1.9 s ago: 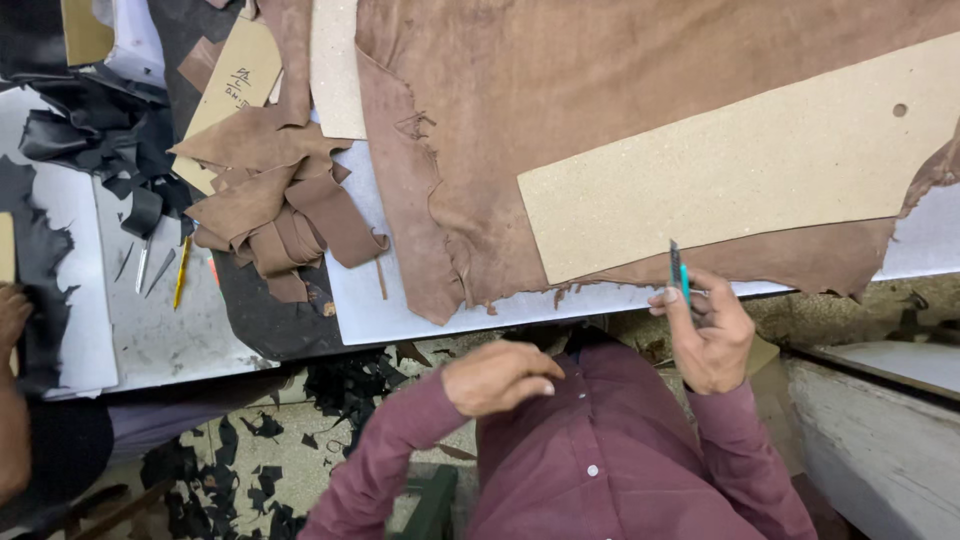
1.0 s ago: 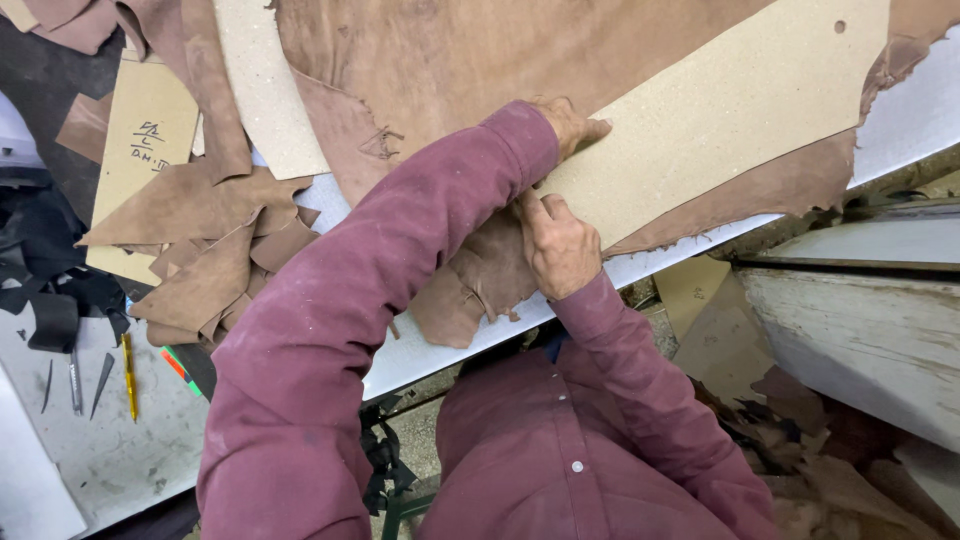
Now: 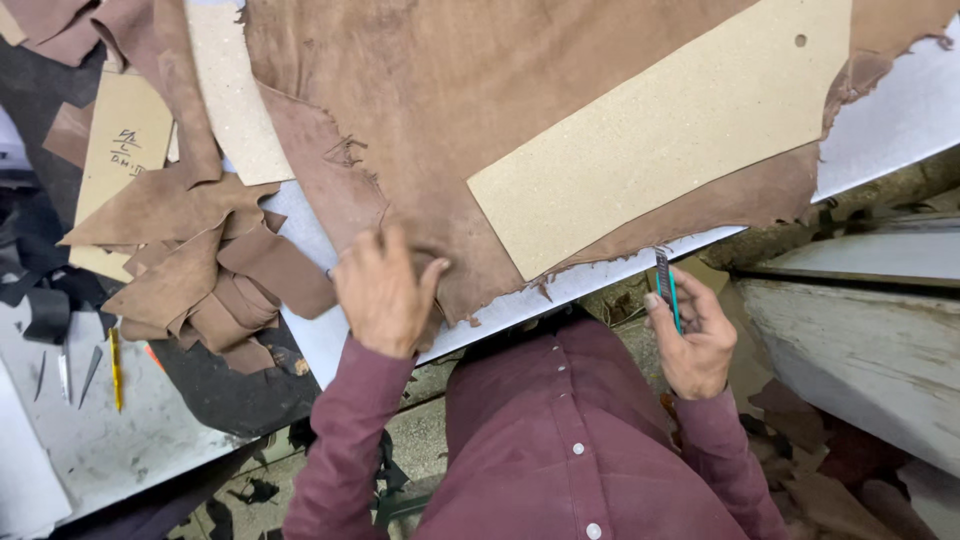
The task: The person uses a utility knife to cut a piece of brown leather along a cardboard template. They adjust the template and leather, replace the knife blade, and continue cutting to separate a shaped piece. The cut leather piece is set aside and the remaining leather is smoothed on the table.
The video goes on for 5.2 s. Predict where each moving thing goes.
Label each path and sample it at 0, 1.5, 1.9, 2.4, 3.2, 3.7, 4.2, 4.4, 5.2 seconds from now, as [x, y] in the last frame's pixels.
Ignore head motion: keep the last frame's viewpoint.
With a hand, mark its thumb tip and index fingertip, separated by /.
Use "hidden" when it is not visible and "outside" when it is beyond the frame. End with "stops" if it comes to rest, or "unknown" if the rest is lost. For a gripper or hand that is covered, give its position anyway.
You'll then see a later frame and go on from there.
teal utility knife: [667, 291] [648, 231] [701, 266] [798, 197] [834, 207] [773, 169] [790, 174] [798, 176] [828, 184]
narrow brown leather strip: hidden hidden hidden [729, 202] [724, 215] [691, 219] [700, 209] [699, 205] [708, 208]
left hand: [441, 263]/[400, 220] [168, 181]/[5, 195] [526, 297]/[520, 263] [602, 269]/[602, 243] [598, 271]/[611, 253] [587, 267]/[598, 242] [589, 270]/[597, 249] [593, 274]/[601, 250] [603, 273]/[613, 246]
right hand: [651, 297]/[671, 266] [628, 232]/[637, 200] [684, 258]/[709, 235] [774, 195]/[791, 191] [823, 208]/[835, 189] [752, 180]/[771, 178] [723, 230]/[707, 216] [684, 249]/[664, 238] [827, 191]/[831, 174]

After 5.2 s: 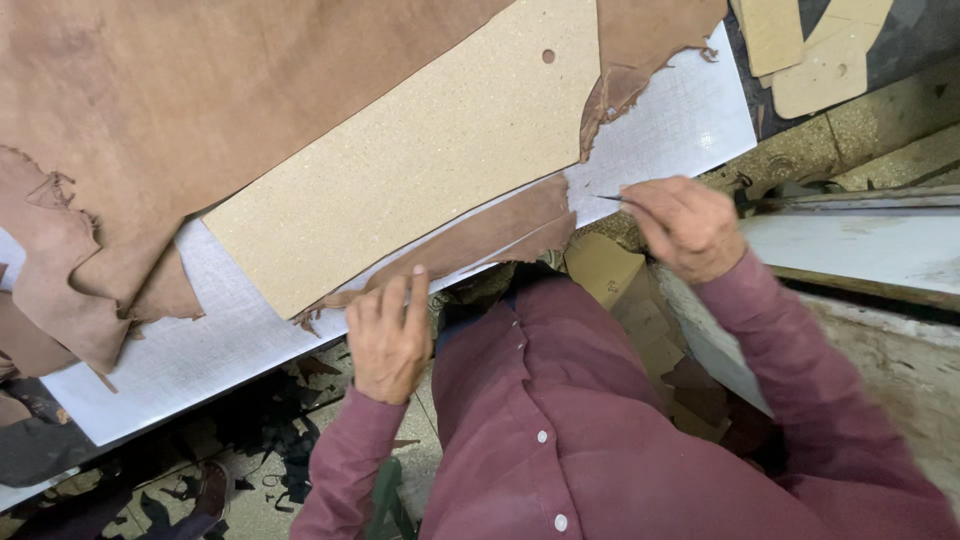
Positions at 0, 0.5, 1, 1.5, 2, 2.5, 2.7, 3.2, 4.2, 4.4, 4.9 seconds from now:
teal utility knife: [622, 199] [568, 209] [491, 310] [423, 262] [512, 319] [584, 261] [565, 243] [481, 228] [469, 278] [561, 219] [593, 187]
long cardboard template with a hole: [417, 158] [417, 158] [417, 158] [417, 158] [417, 158] [417, 158] [417, 158] [417, 158] [417, 158] [417, 160] [443, 151]
narrow brown leather strip: [487, 233] [493, 228] [485, 228] [488, 228] [488, 228] [492, 224] [405, 254] [121, 359] outside stops
left hand: [412, 294]/[417, 267] [518, 229]/[529, 183] [396, 306]/[399, 270] [399, 310]/[402, 274] [412, 291]/[409, 257] [473, 223]/[458, 223] [408, 258]/[381, 233] [150, 374]/[86, 344] [351, 315]/[325, 295] [322, 300]/[274, 283] [317, 267]/[266, 269]
right hand: [622, 206]/[624, 189] [577, 234]/[573, 211] [486, 307]/[486, 285] [427, 286]/[424, 261] [507, 323]/[512, 303] [551, 256]/[556, 239] [528, 248]/[523, 220] [448, 235]/[446, 209] [447, 264]/[448, 239] [533, 203]/[543, 174] [574, 175]/[586, 142]

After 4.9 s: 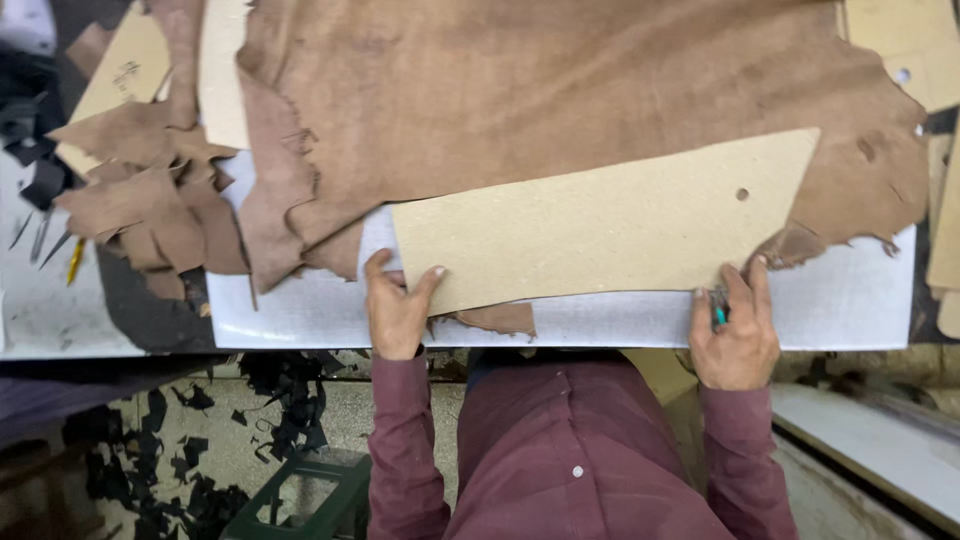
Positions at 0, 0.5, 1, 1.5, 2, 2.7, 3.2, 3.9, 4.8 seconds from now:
teal utility knife: [718, 310] [720, 318] [729, 273] [695, 267] [668, 237] [670, 294] [598, 245] [598, 268] [620, 231]
long cardboard template with a hole: [603, 228] [481, 251] [465, 248] [424, 260] [418, 263] [378, 273] [402, 275] [406, 278] [423, 270]
large brown leather hide: [540, 90] [540, 90] [540, 90] [445, 96] [435, 94] [397, 96] stops
left hand: [439, 273]/[394, 255] [329, 286]/[318, 247] [340, 260]/[328, 236] [288, 294]/[272, 267] [287, 291]/[266, 269] [240, 333]/[228, 307] [266, 333]/[249, 322] [271, 332]/[255, 313] [294, 311]/[283, 288]
right hand: [704, 292]/[728, 268] [693, 297]/[726, 277] [692, 245]/[698, 220] [666, 248]/[674, 252] [663, 221]/[670, 231] [650, 284]/[660, 283] [592, 253]/[606, 234] [601, 290]/[606, 264] [580, 228]/[615, 205]

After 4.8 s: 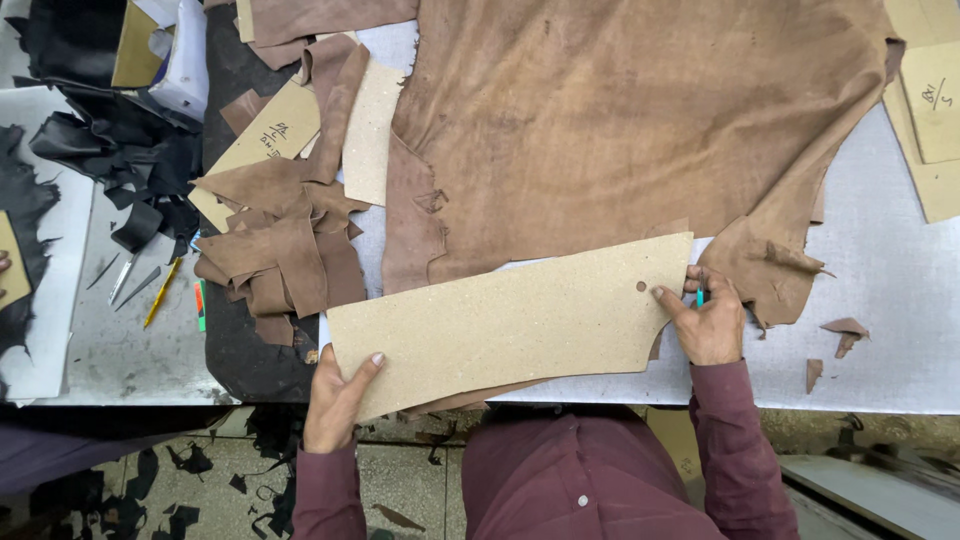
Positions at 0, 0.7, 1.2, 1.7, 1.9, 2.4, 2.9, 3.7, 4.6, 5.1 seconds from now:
teal utility knife: [699, 295] [704, 318] [704, 335] [687, 332] [679, 365] [837, 259] [904, 372] hidden outside outside
long cardboard template with a hole: [510, 326] [417, 144] outside [365, 39] stops
large brown leather hide: [630, 127] [630, 127] [630, 127] [630, 127] [630, 127] [640, 148] [685, 179] [718, 133] [674, 217] [650, 220]
right hand: [660, 292]/[691, 272] [674, 304]/[691, 287] [679, 319]/[692, 304] [651, 324]/[669, 291] [654, 348]/[663, 310] [817, 244]/[822, 246] [871, 350]/[877, 354] outside outside outside

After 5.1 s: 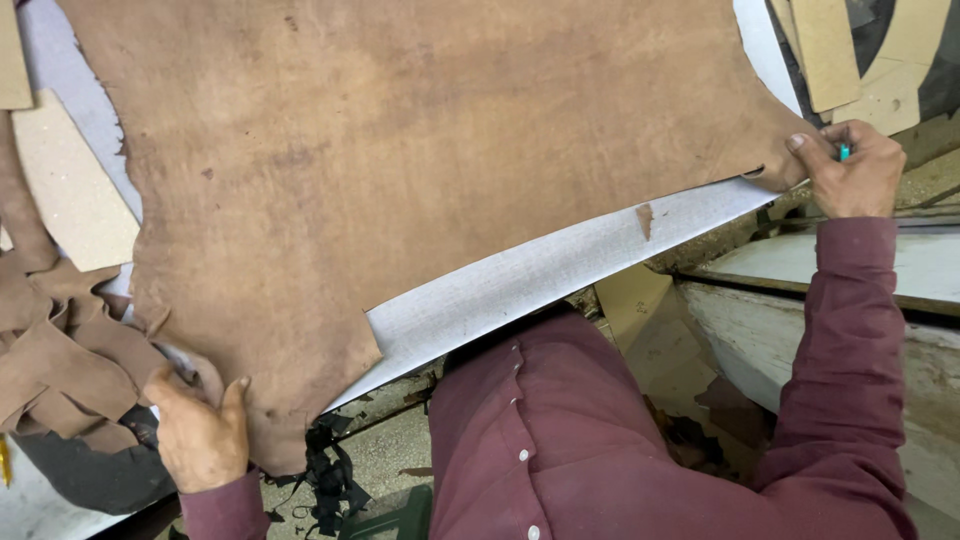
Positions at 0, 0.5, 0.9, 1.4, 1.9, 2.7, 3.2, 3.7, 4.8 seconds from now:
teal utility knife: [843, 152] [906, 173] [815, 188] [691, 192] [706, 186] [676, 256] [707, 279] [698, 286] hidden
large brown leather hide: [420, 143] [421, 134] [418, 139] [447, 83] [447, 83] [447, 83] [447, 83] [447, 83] [449, 119]
left hand: [244, 387]/[163, 368] [647, 163]/[582, 84] [653, 163]/[623, 79] [281, 273]/[180, 273] [430, 362]/[354, 341] [563, 318]/[553, 322] [583, 329]/[574, 332] [575, 335]/[567, 333] [328, 414]/[324, 405]
right hand: [798, 141]/[816, 144] [860, 158]/[869, 155] [793, 163]/[806, 154] [659, 187]/[681, 182] [688, 189]/[696, 184] [664, 264]/[669, 253] [684, 286]/[688, 269] [677, 286]/[676, 268] [747, 139]/[754, 138]

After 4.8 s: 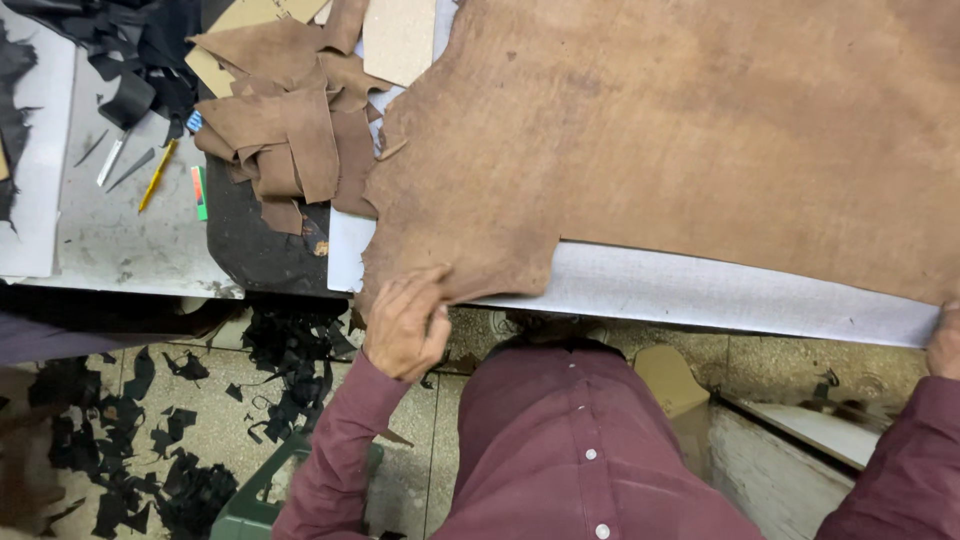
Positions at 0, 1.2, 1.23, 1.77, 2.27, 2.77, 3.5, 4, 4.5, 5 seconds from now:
teal utility knife: hidden [591, 311] [590, 313] [581, 334] [607, 349] [945, 286] hidden hidden hidden hidden
large brown leather hide: [705, 127] [700, 86] [705, 89] [675, 91] [695, 94] [716, 113] [735, 95] [725, 86] [717, 78] [726, 86]
left hand: [442, 312]/[444, 302] [389, 239]/[370, 227] [388, 239]/[369, 227] [412, 286]/[407, 274] [439, 177]/[399, 147] [405, 126]/[383, 128] [428, 210]/[381, 190] [437, 123]/[387, 93] [744, 211]/[701, 123] [695, 215]/[678, 137]
right hand: [927, 294]/[931, 298] [553, 299]/[558, 275] [553, 302]/[558, 276] [551, 331]/[561, 348] [582, 345]/[583, 345] [900, 269]/[930, 263] unknown

